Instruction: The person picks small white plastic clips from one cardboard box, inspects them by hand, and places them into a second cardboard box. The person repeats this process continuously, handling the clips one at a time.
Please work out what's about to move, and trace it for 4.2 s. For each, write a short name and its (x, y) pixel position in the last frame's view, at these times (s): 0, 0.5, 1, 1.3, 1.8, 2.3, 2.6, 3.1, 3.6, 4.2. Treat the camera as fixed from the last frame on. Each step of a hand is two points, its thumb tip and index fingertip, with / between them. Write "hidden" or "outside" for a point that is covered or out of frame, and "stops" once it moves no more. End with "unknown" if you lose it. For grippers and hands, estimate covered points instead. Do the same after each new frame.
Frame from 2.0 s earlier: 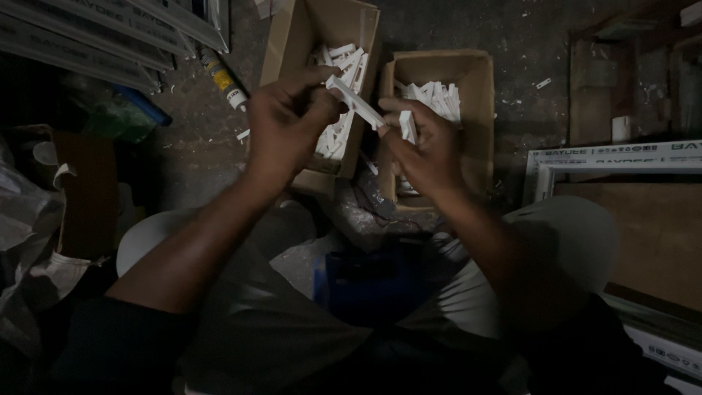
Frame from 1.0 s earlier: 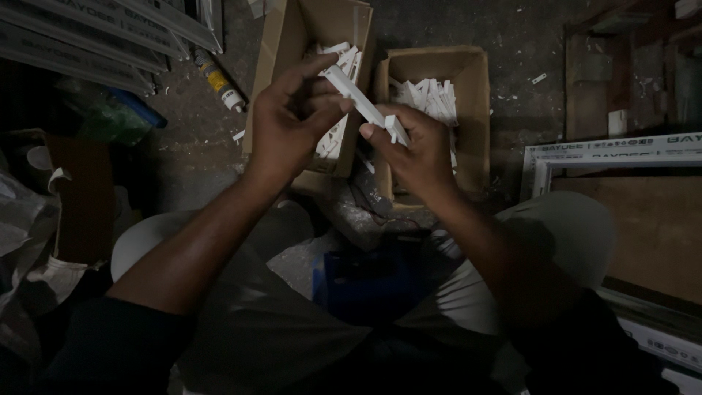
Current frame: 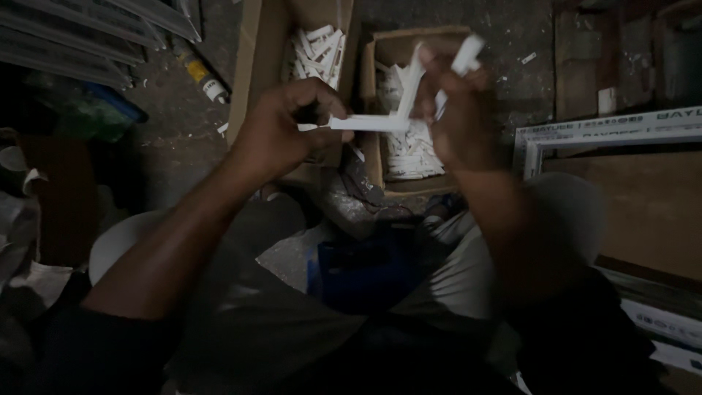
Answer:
white plastic clip: (378, 118) (348, 127) (367, 107) (421, 125) hidden hidden hidden hidden hidden hidden
white plastic clip: (462, 64) (444, 83) (428, 93) (407, 104) (373, 121) (365, 80) (364, 79) (364, 75) (353, 76) (350, 78)
left hand: (345, 138)/(340, 117) (325, 136)/(331, 116) (346, 126)/(335, 90) (343, 122)/(334, 64) (354, 119)/(354, 99) (325, 82)/(328, 71) (327, 81)/(329, 65) (324, 81)/(329, 62) (323, 79)/(318, 58) (324, 82)/(318, 56)
right hand: (427, 59)/(424, 56) (432, 83)/(444, 71) (407, 117)/(405, 109) (412, 133)/(422, 113) (355, 141)/(363, 105) (391, 94)/(389, 73) (391, 90)/(393, 65) (400, 88)/(401, 66) (392, 90)/(391, 70) (379, 95)/(384, 73)

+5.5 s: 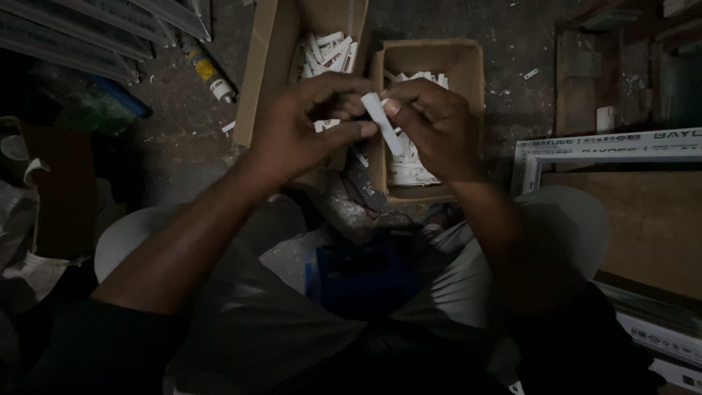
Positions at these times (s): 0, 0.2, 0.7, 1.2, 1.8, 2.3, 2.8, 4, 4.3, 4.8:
white plastic clip: (383, 123) (379, 131) (381, 125) (386, 116) (381, 84) (388, 87) (403, 72) (376, 105) stops
left hand: (367, 129)/(367, 89) (371, 129)/(365, 104) (369, 117)/(361, 98) (360, 118)/(353, 98) (350, 102)/(334, 93) (358, 114)/(340, 111) (375, 81)/(367, 52) (360, 135)/(356, 119) (355, 137)/(353, 124) (353, 135)/(351, 122)
right hand: (390, 104)/(384, 101) (384, 113)/(378, 108) (386, 107)/(380, 102) (403, 97)/(386, 89) (413, 83)/(412, 58) (419, 82)/(417, 63) (424, 76)/(423, 62) (392, 100)/(394, 75) (387, 99)/(387, 76) (391, 99)/(389, 78)

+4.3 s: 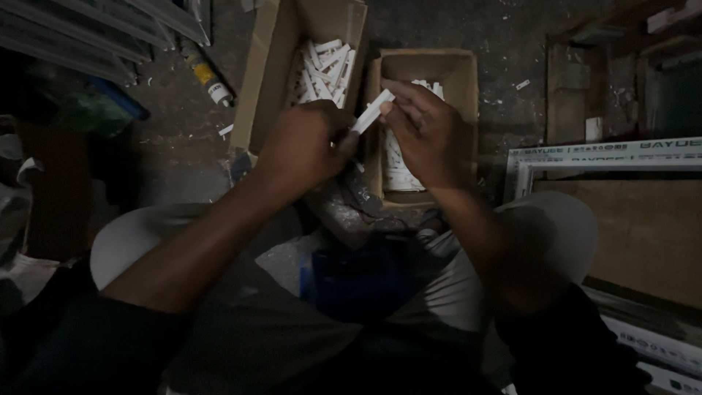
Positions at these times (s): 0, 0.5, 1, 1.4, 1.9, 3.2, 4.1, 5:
white plastic clip: (372, 112) (372, 114) (382, 99) (380, 106) (377, 94) (386, 107) (380, 114) (375, 118)
left hand: (352, 142)/(350, 129) (350, 140)/(348, 128) (361, 133)/(353, 117) (363, 125)/(351, 143) (367, 125)/(354, 136) (348, 148)/(354, 126) (367, 137)/(346, 118) (353, 148)/(355, 126)
right hand: (384, 106)/(384, 83) (387, 106)/(386, 86) (385, 103)/(378, 91) (391, 102)/(377, 91) (367, 134)/(367, 98) (403, 99)/(403, 100) (395, 108)/(397, 109) (382, 124)/(384, 104)

